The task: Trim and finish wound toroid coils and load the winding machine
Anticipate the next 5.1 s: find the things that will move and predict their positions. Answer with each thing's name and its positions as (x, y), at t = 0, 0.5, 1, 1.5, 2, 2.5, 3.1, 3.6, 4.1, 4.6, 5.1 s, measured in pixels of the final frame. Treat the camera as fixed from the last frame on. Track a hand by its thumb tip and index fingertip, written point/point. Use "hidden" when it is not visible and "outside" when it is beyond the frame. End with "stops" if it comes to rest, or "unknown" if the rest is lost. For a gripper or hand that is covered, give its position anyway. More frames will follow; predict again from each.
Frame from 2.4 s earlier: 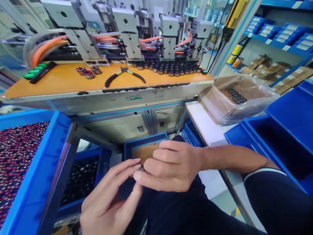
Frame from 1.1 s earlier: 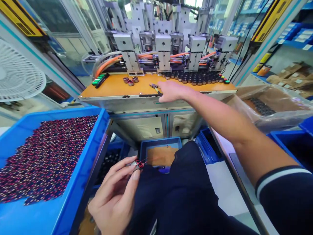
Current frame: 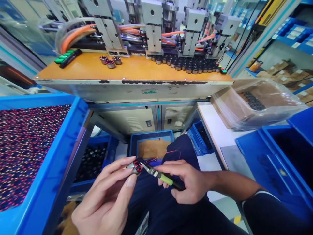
green and black wire cutters: (162, 177) (165, 173) (174, 172) (167, 176) (167, 176) (170, 164) (148, 73) (141, 64) (142, 65) (140, 64) (136, 65)
red wound toroid coil: (136, 167) (138, 166) (139, 164) (141, 168) (141, 167) (134, 170) (122, 165) outside outside hidden hidden
right hand: (171, 193)/(150, 172) (173, 189)/(153, 173) (187, 194)/(160, 171) (182, 201)/(154, 173) (182, 198)/(157, 183) (181, 182)/(170, 177) (158, 93)/(149, 78) (139, 69)/(144, 64) (140, 68)/(144, 64) (138, 69)/(144, 67) (136, 69)/(140, 65)

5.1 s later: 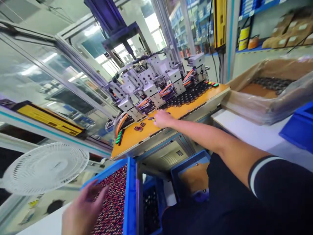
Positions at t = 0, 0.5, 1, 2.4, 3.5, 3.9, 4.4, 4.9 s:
red wound toroid coil: (140, 129) (135, 128) (137, 175) (186, 212) (194, 209) (197, 212) (200, 214) (201, 214)
left hand: (111, 184)/(104, 182) (136, 124)/(131, 125) (142, 173)/(128, 169) (192, 213)/(161, 209) (198, 215)/(189, 202) (200, 215)/(193, 205) (202, 220)/(193, 203) (203, 219)/(195, 205)
right hand: (153, 122)/(155, 117) (154, 121)/(155, 116) (153, 123)/(153, 118) (185, 221)/(191, 208) (192, 204)/(203, 200) (196, 194)/(203, 193) (191, 197)/(197, 199) (200, 205)/(203, 209)

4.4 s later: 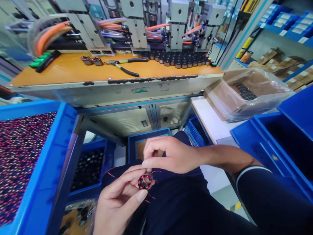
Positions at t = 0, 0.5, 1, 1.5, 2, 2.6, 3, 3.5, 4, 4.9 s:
red wound toroid coil: (145, 182) (146, 181) (139, 185) (139, 193) (142, 189) (145, 176) (144, 194) (131, 182) (127, 208) (121, 185)
left hand: (145, 188)/(141, 171) (146, 186)/(142, 173) (145, 193)/(137, 175) (141, 203)/(143, 180) (148, 199)/(147, 178) (144, 183)/(142, 169) outside/(132, 194) (134, 208)/(128, 189) (126, 209)/(139, 197) (127, 206)/(102, 206)
right hand: (142, 165)/(149, 167) (150, 174)/(151, 178) (147, 183)/(150, 187) (151, 191)/(148, 184) (149, 194)/(150, 186) (152, 177)/(151, 177) (157, 185)/(153, 192) (142, 179)/(143, 182) (125, 209)/(137, 202) (134, 177)/(134, 181)

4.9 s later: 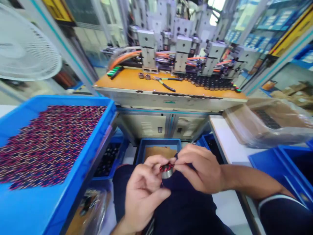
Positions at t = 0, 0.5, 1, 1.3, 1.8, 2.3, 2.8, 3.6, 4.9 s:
green and black wire cutters: (164, 82) (164, 82) (164, 82) (164, 82) (164, 82) (164, 82) (164, 82) (164, 82) (183, 176)
red wound toroid coil: (167, 170) (172, 161) (170, 161) (169, 164) (175, 156) (174, 158) (169, 161) (164, 161) hidden
left hand: (169, 188)/(154, 181) (168, 170)/(168, 160) (169, 168)/(163, 162) (170, 172)/(164, 165) (160, 160)/(155, 150) (172, 167)/(174, 156) (168, 168)/(170, 159) (162, 167)/(168, 164) unknown
right hand: (178, 166)/(177, 170) (181, 161)/(181, 166) (176, 162)/(179, 165) (172, 175)/(172, 167) (176, 157)/(176, 152) (180, 169)/(177, 163) (197, 146)/(195, 147) (169, 120)/(170, 116) (193, 202)/(174, 168)

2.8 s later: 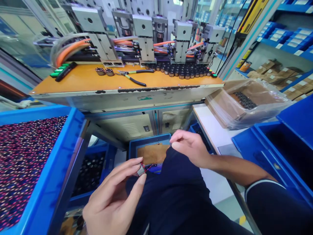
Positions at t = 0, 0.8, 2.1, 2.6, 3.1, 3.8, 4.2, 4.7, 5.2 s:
green and black wire cutters: (133, 76) (133, 76) (162, 180) (163, 179) (162, 179) (167, 177) (164, 181) (163, 180) (150, 112)
red wound toroid coil: (141, 170) (132, 173) hidden hidden hidden (135, 172) (136, 174) (136, 175) (128, 170)
left hand: (142, 178)/(140, 169) (133, 180)/(136, 177) unknown
right hand: (170, 146)/(171, 146) (134, 122)/(137, 116) (177, 204)/(151, 175) (175, 200)/(150, 175) (176, 200)/(150, 175) (183, 201)/(155, 173) (180, 205)/(150, 177) (177, 202)/(151, 182) (159, 126)/(142, 105)

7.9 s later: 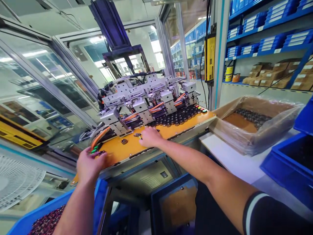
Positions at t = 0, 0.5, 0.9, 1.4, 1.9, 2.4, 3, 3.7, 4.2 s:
green and black wire cutters: (139, 136) (132, 146) (135, 150) stops
copper wound toroid coil: (116, 180) outside outside outside outside outside outside outside outside
right hand: (140, 141)/(143, 136) (131, 148)/(132, 141) outside outside outside outside outside outside outside

